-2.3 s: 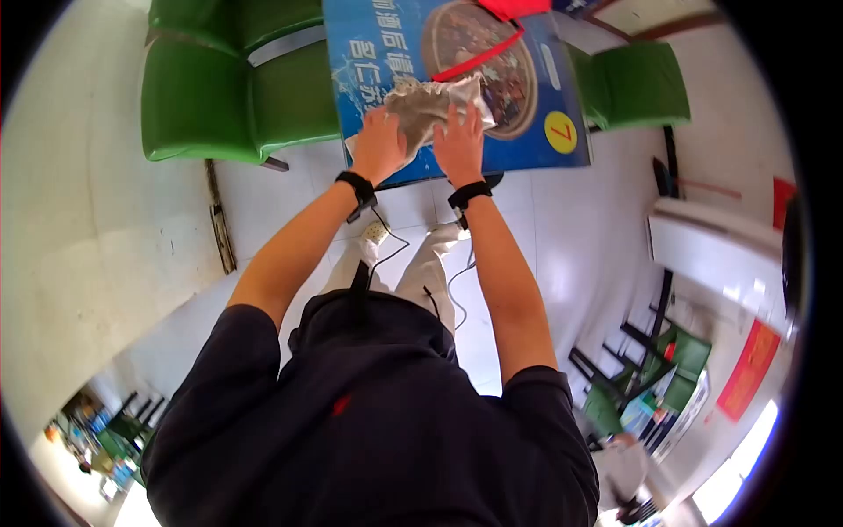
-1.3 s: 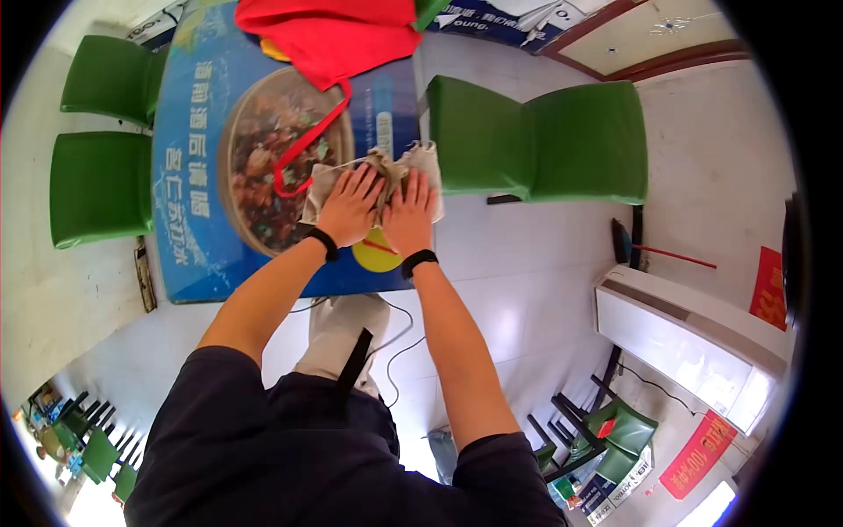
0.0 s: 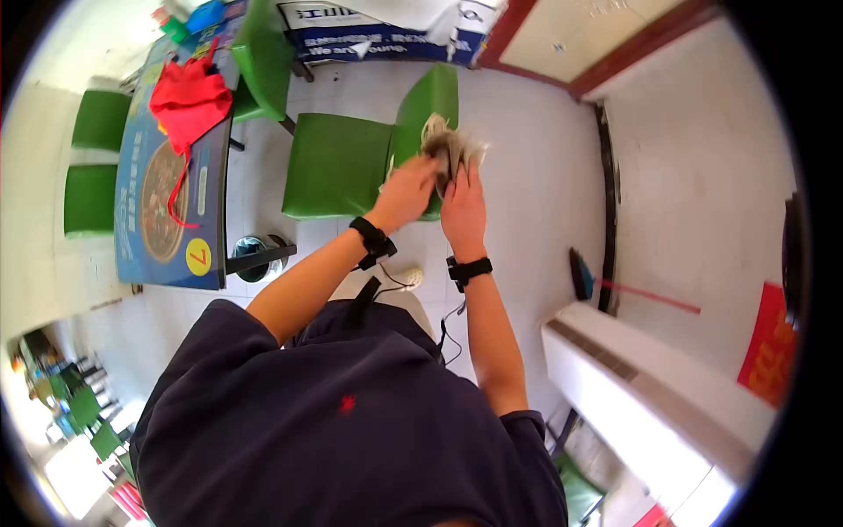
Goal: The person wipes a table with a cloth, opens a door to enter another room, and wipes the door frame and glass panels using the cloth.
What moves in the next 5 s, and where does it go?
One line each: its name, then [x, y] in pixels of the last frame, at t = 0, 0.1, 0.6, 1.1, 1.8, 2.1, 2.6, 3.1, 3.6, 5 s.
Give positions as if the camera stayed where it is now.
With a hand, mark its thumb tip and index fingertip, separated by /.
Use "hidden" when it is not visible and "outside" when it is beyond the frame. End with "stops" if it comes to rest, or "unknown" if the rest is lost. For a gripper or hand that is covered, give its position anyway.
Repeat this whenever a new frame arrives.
beige cleaning cloth: [445, 152] [437, 158] [431, 145] [471, 141] [598, 108] [609, 74] [611, 45] [622, 24] [580, 22] [590, 2]
red-framed frosted glass door: [619, 8] [619, 8] [619, 8] [619, 8] [619, 8] [619, 8] [619, 8] [619, 8] [619, 8] outside
left hand: [429, 176]/[433, 161] [438, 184]/[443, 169] [450, 168]/[440, 139] [496, 151]/[487, 141] [603, 104]/[593, 86] [611, 74]/[602, 69] [611, 45]/[603, 34] [620, 28]/[613, 19] [579, 25]/[573, 18] [592, 6]/[585, 1]
right hand: [451, 187]/[461, 166] [449, 185]/[456, 165] [458, 165]/[458, 142] [493, 138]/[483, 152] [596, 98]/[582, 98] [614, 69]/[604, 68] [612, 45]/[608, 43] [630, 27]/[622, 20] outside outside

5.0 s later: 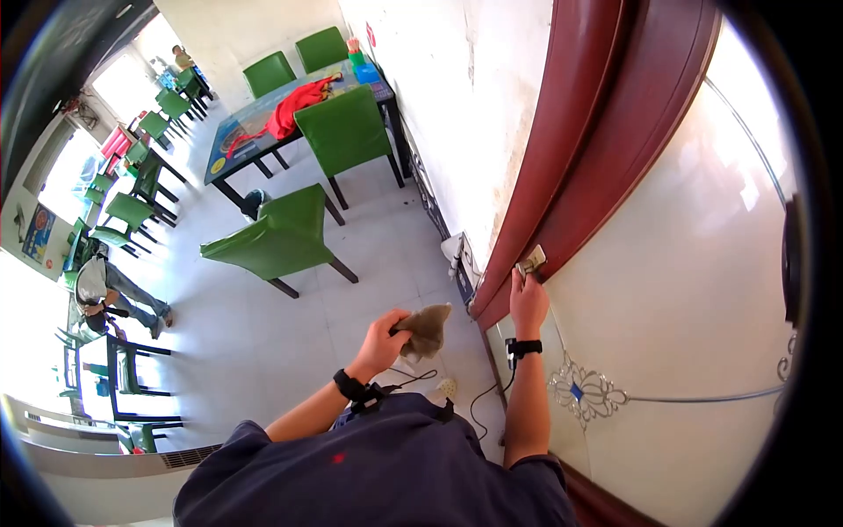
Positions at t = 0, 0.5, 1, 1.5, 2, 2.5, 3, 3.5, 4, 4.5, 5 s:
beige cleaning cloth: [424, 329] [438, 307] [437, 304] [423, 317] [371, 306] [267, 286] [234, 247] [210, 246] [199, 249] [191, 252] [212, 253]
red-framed frosted glass door: [578, 391] [578, 391] [589, 386] [588, 387] [587, 387] [593, 386] [609, 380] stops
left hand: [408, 331]/[413, 318] [420, 305]/[426, 294] [420, 301]/[427, 290] [406, 317]/[411, 306] [355, 304]/[360, 293] [257, 284]/[263, 274] [227, 250]/[229, 243] [209, 248]/[209, 245] [199, 255]/[200, 254] [189, 251]/[191, 251] [204, 260]/[208, 256]
right hand: [515, 267]/[523, 284] [516, 266]/[522, 277] [546, 256]/[549, 264] [540, 260]/[546, 271] [537, 259]/[547, 269] [538, 267]/[556, 273] [311, 270]/[321, 255] [211, 252]/[209, 237] [197, 260]/[196, 242] [197, 252]/[194, 242] [217, 250]/[219, 240]

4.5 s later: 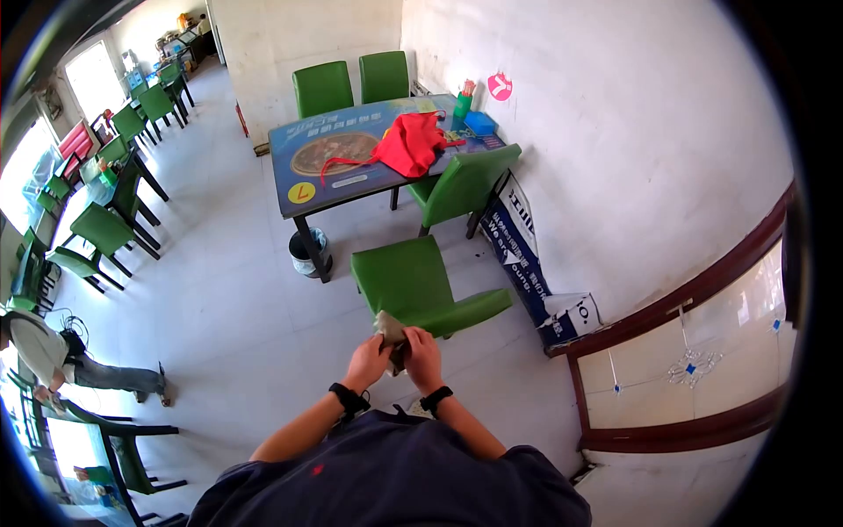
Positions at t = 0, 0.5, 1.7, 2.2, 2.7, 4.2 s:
beige cleaning cloth: [393, 341] [415, 338] [404, 337] [401, 351] [444, 399] [646, 349]
left hand: [388, 341]/[383, 339] [402, 350]/[402, 342] [394, 348]/[394, 321] [390, 358]/[396, 351] [444, 395]/[452, 378] [646, 332]/[644, 330]
right hand: [407, 340]/[404, 327] [424, 334]/[423, 318] [409, 323]/[414, 315] [411, 352]/[414, 338] [458, 392]/[460, 387] [644, 363]/[645, 360]

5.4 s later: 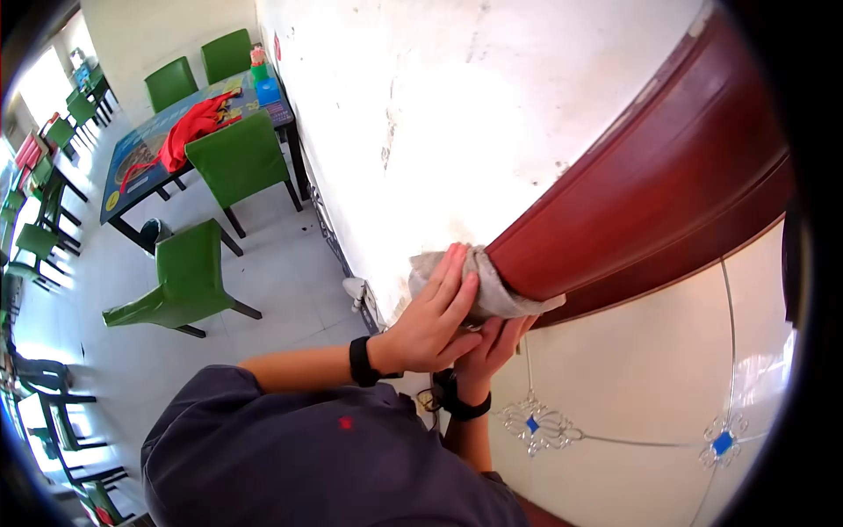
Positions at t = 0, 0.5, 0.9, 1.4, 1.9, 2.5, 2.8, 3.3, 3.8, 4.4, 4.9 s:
beige cleaning cloth: [485, 285] [460, 309] [471, 319] [533, 299] [519, 275] [524, 218] [575, 197] [601, 236] [593, 251] [565, 266] [570, 278]
red-framed frosted glass door: [532, 424] [532, 424] [532, 424] [532, 424] [551, 439] [533, 459] [512, 441] [501, 415] [518, 378] [564, 318] [595, 307]
left hand: [476, 333]/[476, 269] [448, 327]/[443, 295] [462, 345]/[469, 324] [524, 311]/[538, 305] [511, 269]/[517, 267] [521, 206]/[525, 208] [572, 191]/[575, 194] [601, 219]/[603, 224] [602, 247]/[602, 254] [576, 268]/[572, 272] [578, 280]/[573, 286]
right hand: [493, 314]/[521, 287] [490, 328]/[484, 311] [495, 332]/[488, 315] [531, 303]/[526, 296] [541, 324]/[544, 329] [546, 351]/[545, 358] [539, 338]/[537, 345] [514, 318]/[508, 327] [505, 304]/[498, 307] [518, 297]/[515, 304] [533, 303]/[530, 314]

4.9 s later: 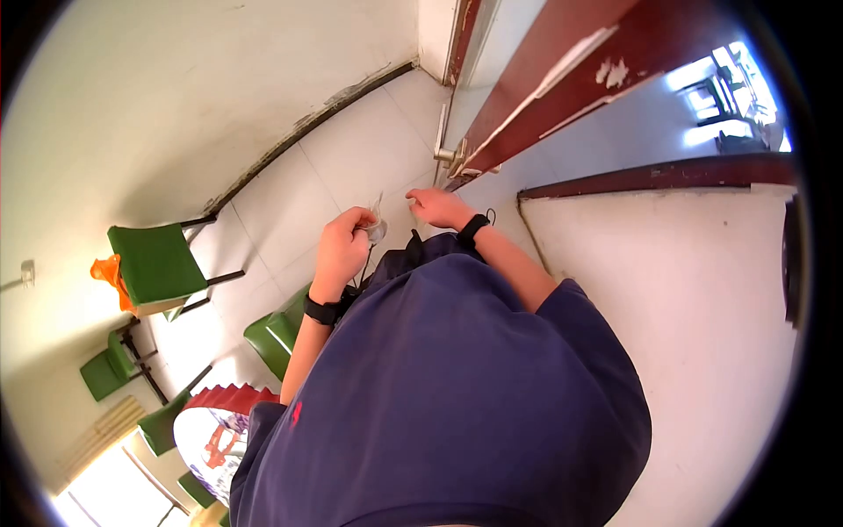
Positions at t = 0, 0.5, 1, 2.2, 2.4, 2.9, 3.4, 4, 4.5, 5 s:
beige cleaning cloth: [375, 228] [390, 236] [472, 176] [496, 114] [515, 103] [539, 36] [527, 2] hidden [502, 27] [707, 203]
red-framed frosted glass door: [501, 66] [501, 66] [501, 66] [501, 66] [501, 66] [501, 66] [501, 66] outside outside [601, 48]
left hand: [356, 225]/[368, 214] [353, 230]/[372, 218] [386, 139]/[407, 132] [430, 191]/[440, 176] [403, 170]/[410, 150] [414, 182]/[408, 153] [465, 195]/[472, 199] [462, 171]/[466, 105] [469, 164]/[487, 93] [596, 187]/[633, 127]
right hand: [412, 202]/[408, 187] [416, 220]/[425, 229] [540, 151]/[541, 134] [451, 180]/[486, 111] [489, 184]/[510, 109] [541, 123]/[525, 20] outside unknown

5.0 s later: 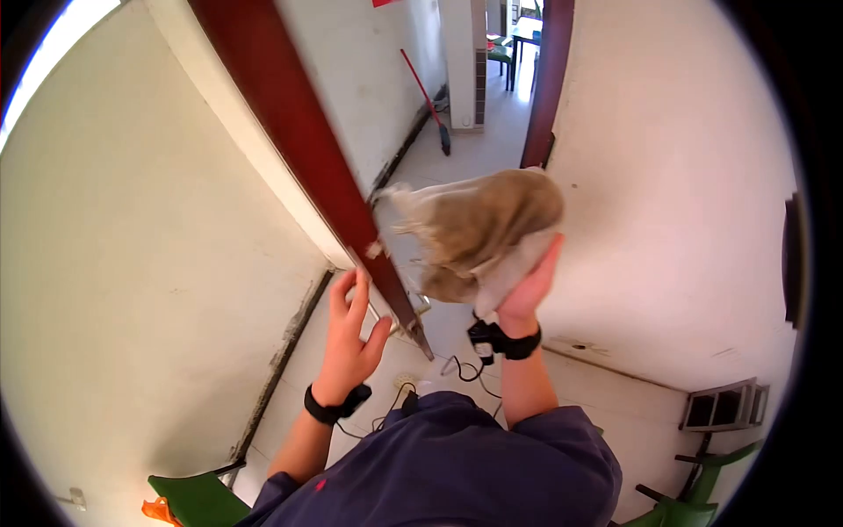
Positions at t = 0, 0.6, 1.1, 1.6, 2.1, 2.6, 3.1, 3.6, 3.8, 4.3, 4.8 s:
beige cleaning cloth: [481, 231] [440, 282] [473, 209] [484, 183] [484, 185] [484, 201] [484, 215] [474, 196] [458, 152] [380, 150] [297, 138]
red-framed frosted glass door: [349, 217] [390, 193] [392, 169] [400, 169] [391, 177] stops
left hand: [387, 316]/[367, 267] [418, 300]/[423, 266] [465, 257]/[467, 236] [484, 233]/[486, 215] [481, 229]/[481, 214] [476, 236]/[476, 223] [474, 244]/[476, 231] [446, 214]/[456, 210] [448, 193]/[452, 192] [351, 184]/[353, 189] [285, 174]/[285, 183]
right hand: [562, 237]/[523, 196] [444, 274]/[439, 253] [452, 226]/[454, 197] [460, 189]/[465, 162] [460, 193]/[465, 166] [465, 209]/[463, 189] [466, 232]/[462, 214] [464, 209]/[464, 183] [437, 161]/[438, 132] [364, 155]/[365, 130] [289, 145]/[286, 126]

